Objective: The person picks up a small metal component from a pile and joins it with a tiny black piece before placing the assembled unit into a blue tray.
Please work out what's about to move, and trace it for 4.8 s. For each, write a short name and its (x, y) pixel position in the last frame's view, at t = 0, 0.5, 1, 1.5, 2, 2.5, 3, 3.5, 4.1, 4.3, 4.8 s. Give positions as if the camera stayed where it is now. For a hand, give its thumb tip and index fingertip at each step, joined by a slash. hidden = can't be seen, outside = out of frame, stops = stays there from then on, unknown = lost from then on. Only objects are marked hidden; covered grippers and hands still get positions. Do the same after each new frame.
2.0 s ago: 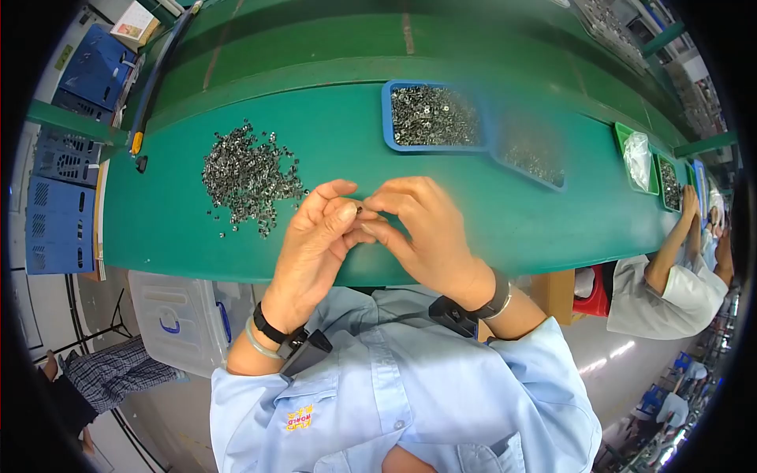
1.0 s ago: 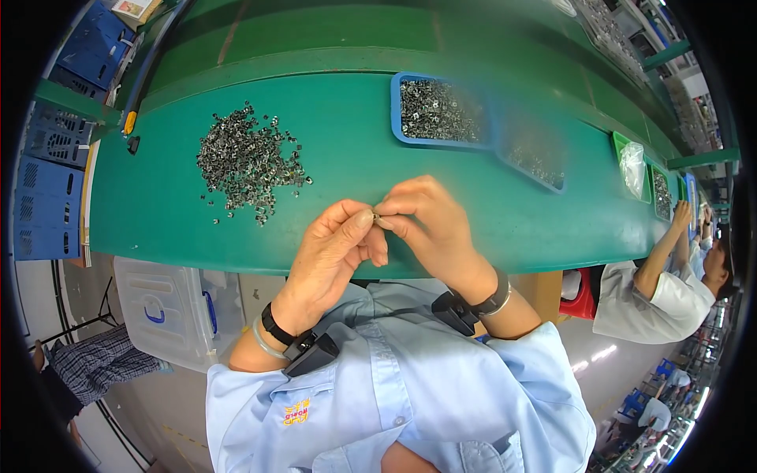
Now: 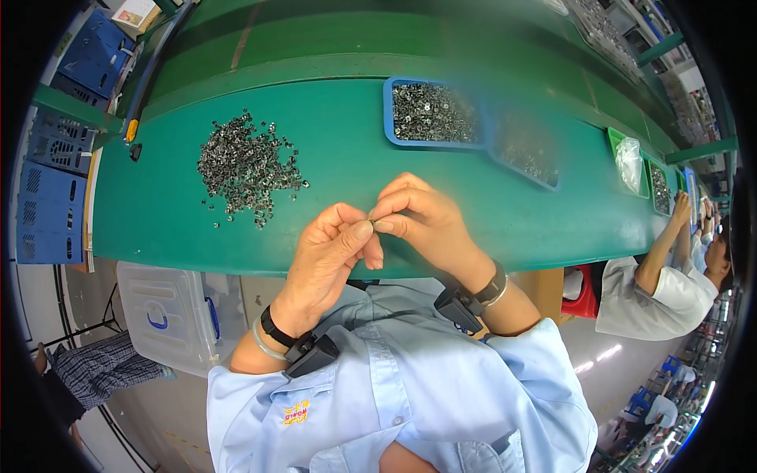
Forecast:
small dark metal component: (373, 223) (375, 221) (374, 223) (371, 216) (379, 216) (380, 227) (377, 231) (382, 230) (385, 223) (399, 200) hidden
left hand: (364, 223)/(371, 229) (360, 217)/(369, 226) (359, 216)/(368, 224) (356, 213)/(366, 219) (361, 211)/(370, 220) (361, 218)/(373, 226) (364, 220)/(369, 232) (367, 221)/(376, 233) (366, 213)/(380, 232) (364, 215)/(379, 228) (318, 230)/(328, 233)
right hand: (375, 228)/(375, 220) (379, 226)/(382, 215) (375, 227)/(379, 217) (372, 223)/(375, 212) (382, 223)/(382, 211) (380, 235)/(387, 222) (383, 234)/(387, 226) (383, 235)/(387, 224) (388, 225)/(386, 218) (406, 202)/(403, 198) (332, 182)/(334, 171)

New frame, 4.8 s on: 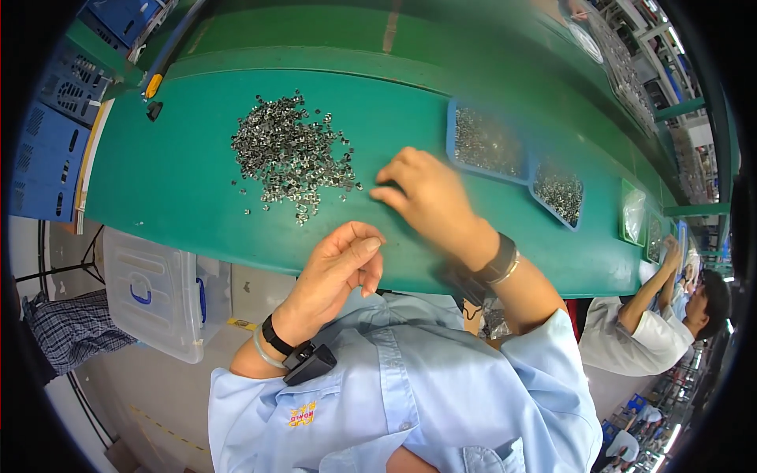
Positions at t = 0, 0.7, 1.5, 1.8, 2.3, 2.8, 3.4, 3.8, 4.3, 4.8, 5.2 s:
small dark metal component: hidden (396, 218) (430, 243) (432, 243) (441, 248) (437, 253) (439, 250) (438, 243) hidden hidden hidden
small dark metal component: hidden hidden hidden hidden hidden hidden hidden hidden hidden (361, 151) (407, 208)
left hand: (371, 238)/(379, 242) (380, 211)/(391, 220) (421, 232)/(425, 241) (421, 237)/(423, 246) (425, 240)/(435, 246) (426, 240)/(427, 248) (431, 235)/(430, 251) (433, 230)/(434, 244) (379, 218)/(389, 228) (373, 216)/(385, 224) (398, 203)/(408, 212)
right hand: (385, 190)/(390, 179) (404, 222)/(406, 209) (431, 248)/(440, 238) (430, 250)/(440, 239) (438, 251)/(448, 242) (435, 256)/(445, 249) (435, 255)/(443, 248) (437, 246)/(446, 240) (433, 141)/(433, 130) (369, 155)/(372, 147) (416, 215)/(417, 202)

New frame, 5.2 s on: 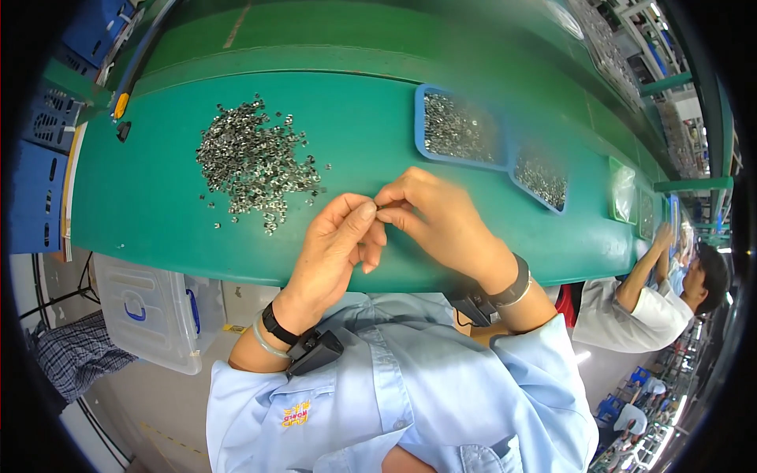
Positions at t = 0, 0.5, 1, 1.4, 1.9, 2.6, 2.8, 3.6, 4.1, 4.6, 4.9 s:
small dark metal component: (376, 208) (405, 223) (401, 225) (403, 229) (409, 244) (418, 262) (416, 263) (418, 260) hidden hidden hidden
small dark metal component: (328, 166) (328, 166) (328, 166) (328, 166) (328, 166) (328, 166) (328, 166) (328, 166) (328, 166) (329, 168) (359, 201)
left hand: (365, 204)/(378, 212) (394, 215)/(405, 227) (390, 217)/(400, 228) (391, 218)/(402, 225) (398, 235)/(403, 240) (402, 252)/(412, 259) (402, 253)/(409, 259) (409, 248)/(411, 261) (372, 241)/(381, 245) (328, 233)/(340, 234) (339, 224)/(351, 223)
right hand: (386, 214)/(386, 201) (410, 232)/(414, 218) (406, 235)/(414, 223) (408, 234)/(415, 226) (412, 251)/(420, 240) (420, 268)/(425, 258) (417, 268)/(422, 258) (418, 262)/(425, 255) (456, 140)/(459, 129) (341, 171)/(338, 156) (363, 214)/(358, 177)

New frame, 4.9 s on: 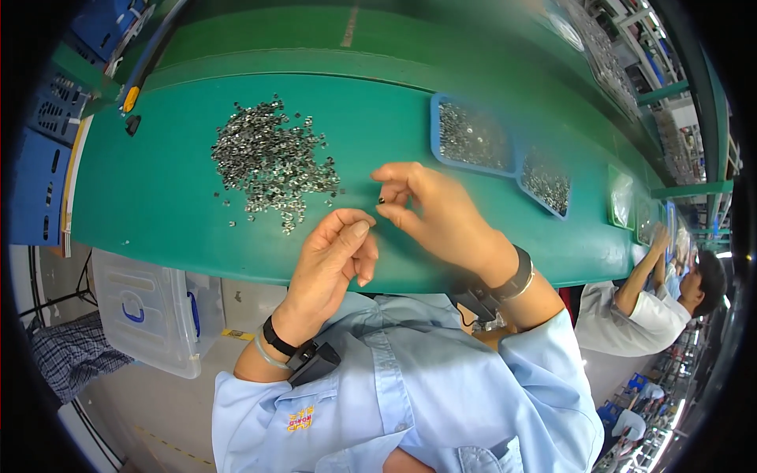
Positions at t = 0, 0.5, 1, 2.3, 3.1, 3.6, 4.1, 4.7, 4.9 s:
small dark metal component: (381, 201) (416, 235) (419, 242) (432, 256) (420, 251) (424, 253) hidden hidden hidden
small dark metal component: hidden hidden hidden hidden hidden hidden hidden (315, 125) (359, 147)
left hand: (360, 223)/(371, 223) (398, 227)/(406, 231) (400, 237)/(408, 241) (409, 247)/(419, 254) (404, 242)/(408, 248) (404, 243)/(413, 246) (390, 229)/(399, 227) (371, 232)/(388, 225) (373, 233)/(390, 226)
right hand: (383, 214)/(379, 178) (412, 243)/(400, 204) (421, 247)/(424, 234) (426, 260)/(433, 248) (419, 255)/(427, 246) (421, 258)/(428, 250) (464, 181)/(465, 173) (335, 118)/(324, 118) (374, 131)/(364, 131)

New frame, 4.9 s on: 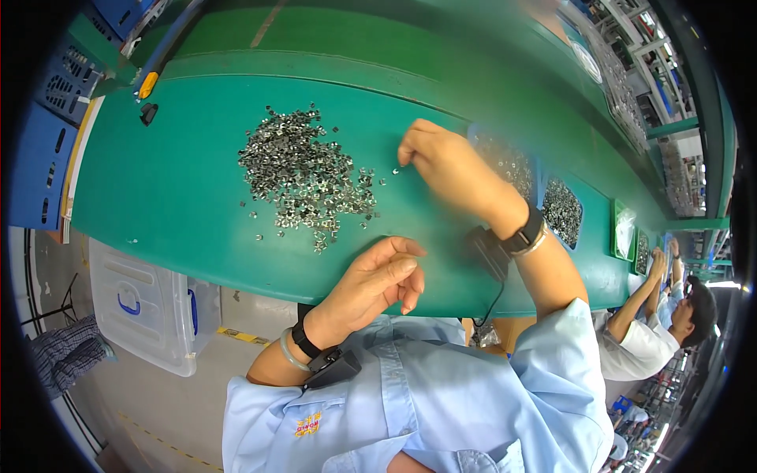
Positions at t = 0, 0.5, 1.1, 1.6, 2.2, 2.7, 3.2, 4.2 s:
small dark metal component: (396, 170) (397, 175) (439, 256) (449, 269) (451, 274) (456, 274) (465, 290) (459, 285)
left hand: (407, 260)/(422, 254) (402, 259)/(418, 255) (425, 250)/(431, 250) (437, 262)/(440, 269) (442, 268)/(444, 271) (445, 266)/(447, 271) (451, 282)/(458, 285) (450, 275)/(452, 284)
right hand: (412, 156)/(403, 154) (405, 181)/(407, 171) (443, 263)/(439, 236) (450, 277)/(457, 264) (449, 278)/(457, 269) (455, 276)/(462, 270) (460, 290)/(469, 283) (455, 285)/(464, 279)

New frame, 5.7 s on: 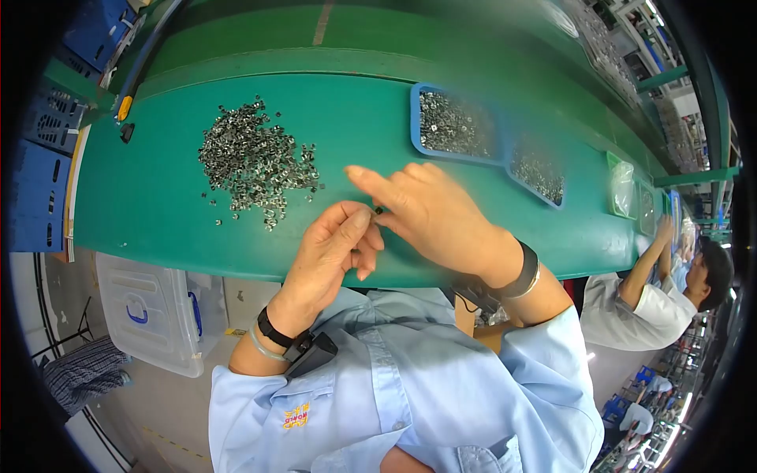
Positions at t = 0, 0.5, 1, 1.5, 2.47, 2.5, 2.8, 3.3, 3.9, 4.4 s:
small dark metal component: (378, 210) (401, 230) (401, 232) (402, 236) (405, 246) (405, 247) (407, 242) (412, 243) hidden hidden
left hand: (362, 214)/(373, 216) (382, 226)/(394, 227) (386, 227)/(395, 232) (389, 231)/(391, 238) (385, 234)/(396, 242) (386, 235)/(397, 241) (391, 231)/(391, 240) (393, 224)/(398, 244) (364, 213)/(376, 219) (339, 218)/(352, 220)
right hand: (382, 219)/(357, 176) (404, 239)/(400, 212) (406, 239)/(408, 230) (402, 245)/(406, 236) stops

